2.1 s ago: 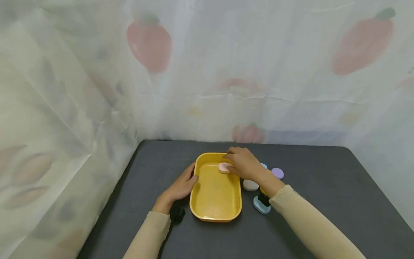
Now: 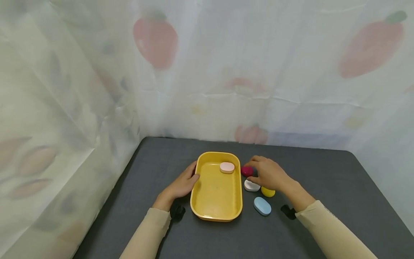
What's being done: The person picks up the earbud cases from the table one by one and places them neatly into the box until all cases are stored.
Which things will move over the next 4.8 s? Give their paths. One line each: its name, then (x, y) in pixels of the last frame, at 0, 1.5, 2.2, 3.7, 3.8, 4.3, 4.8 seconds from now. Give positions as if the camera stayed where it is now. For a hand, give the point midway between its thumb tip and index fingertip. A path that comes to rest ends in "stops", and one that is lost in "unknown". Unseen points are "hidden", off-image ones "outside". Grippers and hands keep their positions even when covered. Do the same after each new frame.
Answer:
white earbud case: (252, 186) (252, 185) (251, 184) (250, 171) (250, 170) (247, 166) (245, 165)
right hand: (242, 175) (244, 187) (243, 186) (241, 172) (240, 172) (239, 168) (236, 167)

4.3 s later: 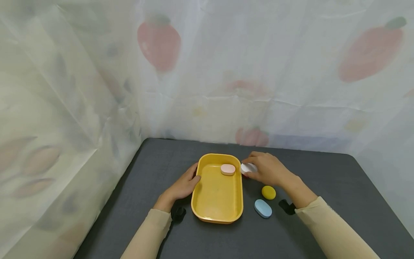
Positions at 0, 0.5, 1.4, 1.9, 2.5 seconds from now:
white earbud case: (248, 168) (246, 167) (240, 165) (237, 166) (234, 169)
right hand: (240, 170) (237, 168) (230, 166) (227, 169) (224, 171)

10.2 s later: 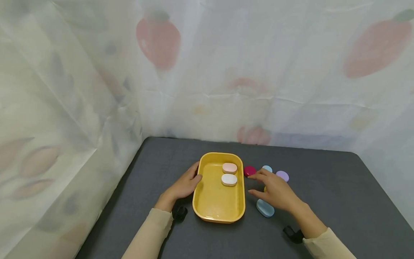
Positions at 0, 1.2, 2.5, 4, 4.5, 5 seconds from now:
large blue oval earbud case: (265, 208) (265, 206) (265, 202) (260, 192) (257, 188) (253, 184)
right hand: (245, 187) (253, 207) (253, 202) (249, 192) (247, 190) (242, 185)

